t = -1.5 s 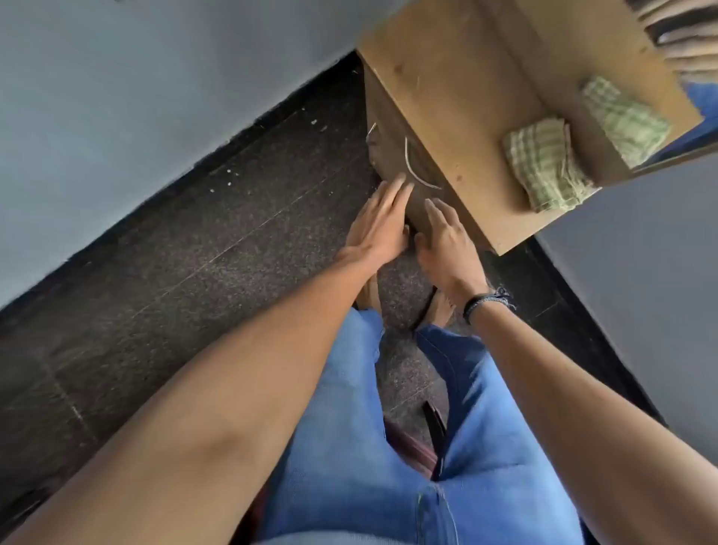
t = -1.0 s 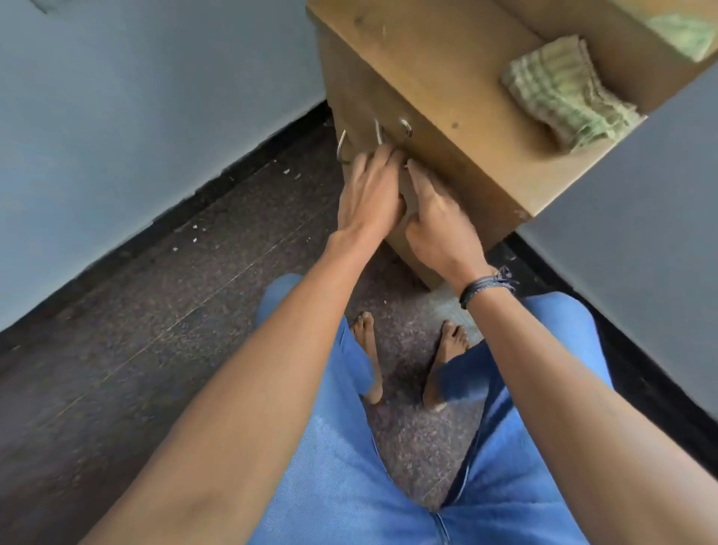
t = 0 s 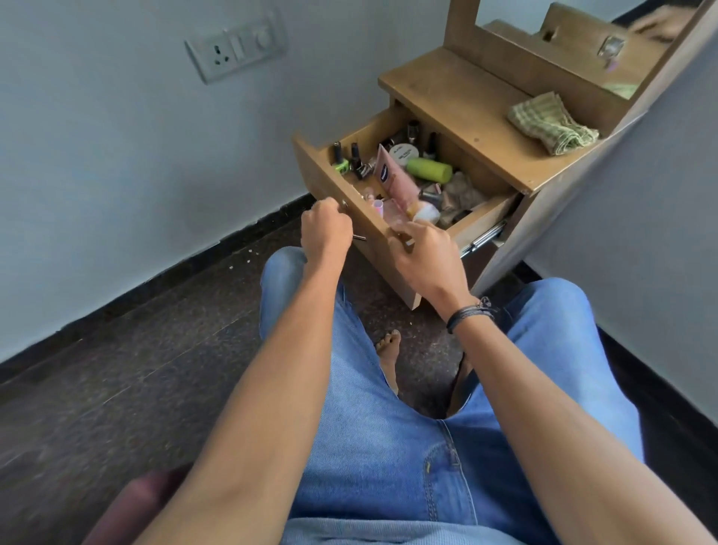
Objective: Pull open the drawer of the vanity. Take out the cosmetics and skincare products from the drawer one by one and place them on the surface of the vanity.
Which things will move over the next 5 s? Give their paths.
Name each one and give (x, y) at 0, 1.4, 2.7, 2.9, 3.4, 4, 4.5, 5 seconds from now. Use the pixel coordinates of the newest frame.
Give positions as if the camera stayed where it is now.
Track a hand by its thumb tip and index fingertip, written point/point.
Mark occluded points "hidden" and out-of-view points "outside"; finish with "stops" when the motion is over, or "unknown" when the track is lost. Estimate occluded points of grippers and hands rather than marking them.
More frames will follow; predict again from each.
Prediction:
beige nail polish with dark cap: (432, 199) (432, 199) (437, 189) (436, 190) (433, 191) (429, 186) (433, 188) (453, 115)
left hand: (328, 216)/(333, 208) (373, 199)/(384, 190) (412, 209)/(418, 196) (411, 209)/(417, 197) (408, 213)/(420, 199) (409, 186)/(418, 182) (425, 182)/(427, 176) (408, 213)/(409, 196)
right hand: (394, 235)/(391, 231) (398, 244)/(388, 244) (433, 213)/(428, 199) (431, 214)/(429, 200) (431, 216)/(428, 200) (437, 220)/(429, 192) (433, 219)/(431, 196) (442, 146)/(449, 133)

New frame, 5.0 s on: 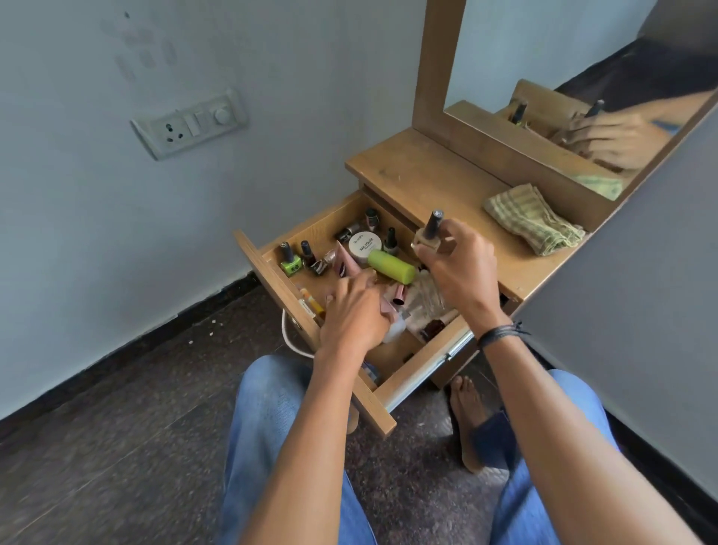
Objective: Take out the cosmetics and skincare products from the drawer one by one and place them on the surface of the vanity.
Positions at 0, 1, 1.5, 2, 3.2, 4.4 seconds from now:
clear plastic case: (425, 297) (425, 297) (425, 297) (425, 297) (425, 297) (415, 273)
pink Nivea tube: (365, 287) (360, 297) (356, 290) (354, 286) (352, 286) (371, 304)
beige nail polish with dark cap: (430, 231) (415, 311) (412, 309) (413, 305) (412, 307) (425, 291)
left hand: (383, 315)/(384, 292) (371, 291)/(366, 288) (375, 315)/(396, 283) (391, 306)/(393, 285) (384, 306)/(398, 287) (390, 276)/(392, 251)
right hand: (418, 246)/(425, 232) (405, 317)/(405, 299) (440, 321)/(414, 290) (422, 308)/(432, 279) (416, 346)/(418, 318) (418, 342)/(418, 317)

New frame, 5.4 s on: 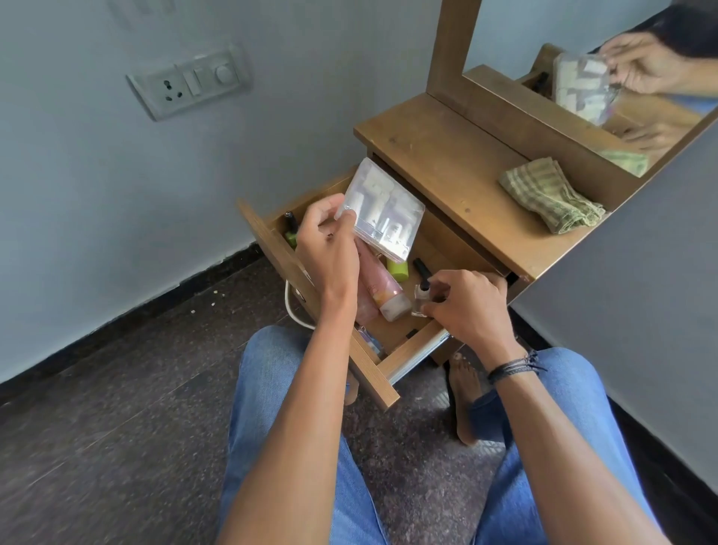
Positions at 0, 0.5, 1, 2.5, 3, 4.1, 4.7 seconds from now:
clear plastic case: (383, 209) (384, 198) (400, 181) (407, 118) stops
pink Nivea tube: (378, 279) (378, 279) (378, 279) (376, 271) (365, 253) (389, 175) (433, 120)
left hand: (347, 215)/(340, 200) (343, 216)/(333, 202) (363, 203)/(348, 185) (385, 268)/(366, 230) (370, 245)/(346, 219) (400, 208)/(394, 219) (420, 236)/(408, 204)
right hand: (424, 301)/(426, 284) (424, 246)/(448, 200) (404, 220)/(420, 170) (441, 234)/(426, 227) (402, 286)/(415, 242) (389, 201)/(417, 152) (419, 150)/(442, 133)

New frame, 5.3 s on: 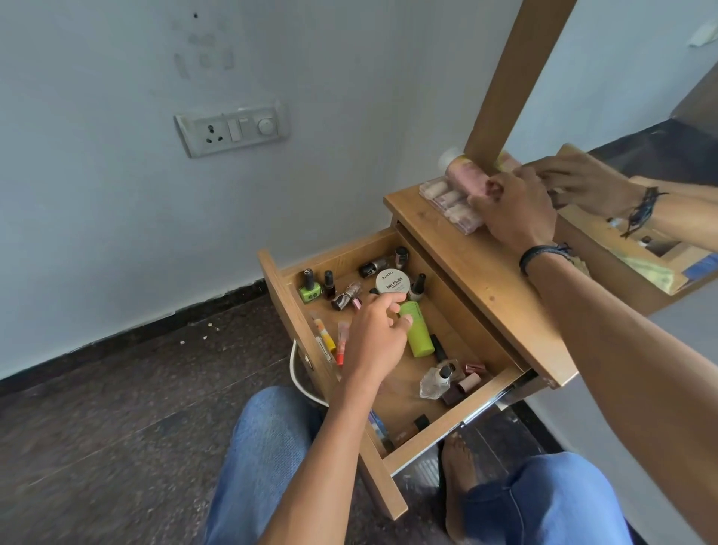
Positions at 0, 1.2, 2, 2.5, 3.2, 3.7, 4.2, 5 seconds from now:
pink Nivea tube: (473, 180) (483, 199) stops
small clear bottle with black cap: (436, 381) (438, 382) (438, 378) (420, 354) (418, 356) (415, 363) (417, 365) (456, 236)
slim bottle with metallic pink cap: (473, 369) hidden (470, 371) (460, 359) (444, 338) (429, 348) (429, 348) (471, 208)
left hand: (406, 311)/(405, 291) (412, 344)/(411, 314) (433, 387)/(439, 359) (418, 359)/(417, 339) (423, 373)/(420, 346) (406, 360)/(418, 348) (396, 356)/(416, 333) (422, 365)/(423, 329)
right hand: (475, 194)/(488, 187) (430, 388)/(428, 360) (473, 378)/(461, 350) (481, 367)/(472, 370) (437, 344)/(442, 324) (420, 356)/(425, 335) (421, 367)/(426, 344) (464, 225)/(472, 210)

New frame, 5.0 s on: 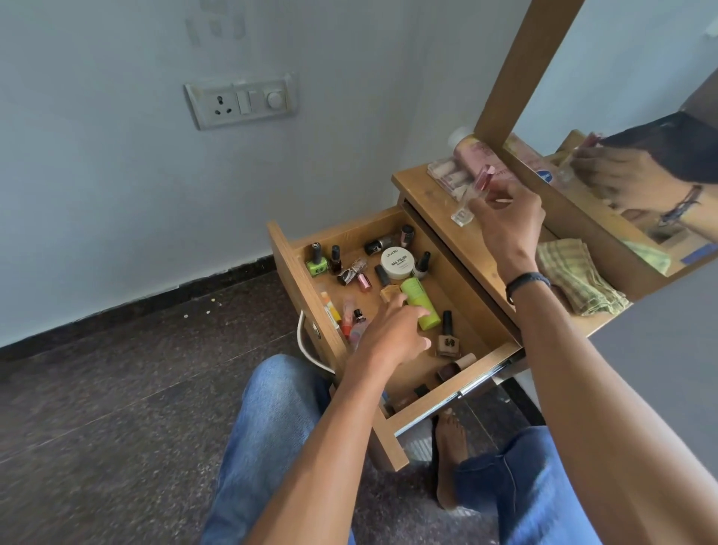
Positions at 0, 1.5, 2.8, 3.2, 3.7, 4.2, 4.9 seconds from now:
beige nail polish with dark cap: (448, 337) (448, 337) (450, 331) (444, 321) (516, 251) (527, 241) (527, 241)
lime green bottle: (420, 303) (458, 292) (496, 207) stops
small tube with blue cap: hidden hidden hidden (372, 317) (384, 305) (419, 283) (460, 290)
left hand: (425, 337)/(427, 304) (398, 305)/(407, 280) (366, 346)/(383, 331) (368, 332)/(381, 322) (384, 303)/(389, 293) (419, 276)/(408, 262) (436, 281)/(431, 277)
right hand: (472, 202)/(480, 188) (457, 287)/(479, 260) (444, 337)/(447, 322) (439, 329)/(445, 303) (488, 257)/(511, 239) (501, 260)/(536, 237) (458, 291)/(464, 281)

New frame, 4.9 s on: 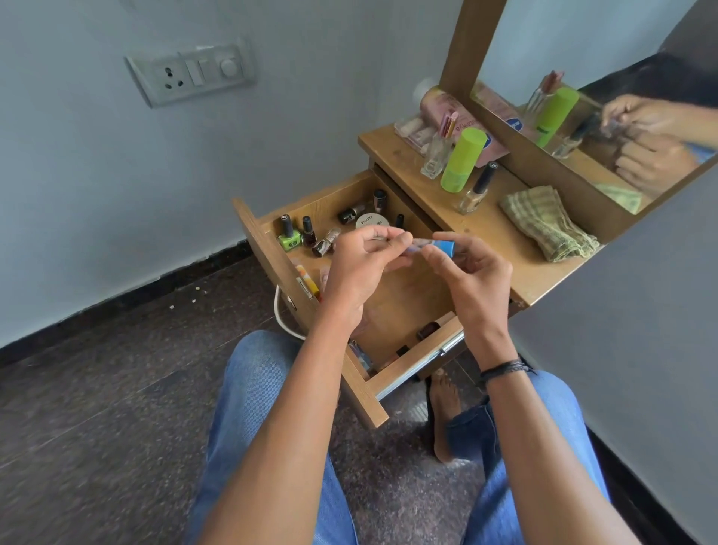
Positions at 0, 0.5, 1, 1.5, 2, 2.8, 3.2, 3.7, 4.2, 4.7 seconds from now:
small tube with blue cap: (430, 247) (471, 213) (486, 195) (480, 186) (482, 180) stops
pink perfume bottle with black top: (359, 323) (359, 323) (359, 323) (359, 323) (359, 323) (375, 275) (491, 199) (486, 198) stops
left hand: (406, 241)/(401, 237) (400, 235)/(399, 214) (398, 254)/(403, 244) (393, 257)/(397, 247) (336, 261)/(348, 243) (329, 256)/(341, 237) (345, 251)/(346, 236) (361, 253)/(354, 235) (376, 242)/(369, 212) (396, 226)/(367, 201)
right hand: (428, 249)/(434, 238) (456, 233)/(466, 219) (474, 206)/(480, 199) (467, 205)/(475, 209) (360, 325)/(370, 305) (371, 291)/(386, 297) (476, 223)/(492, 213) (466, 213)/(486, 200) (489, 228)/(519, 199) (508, 241)/(527, 212)

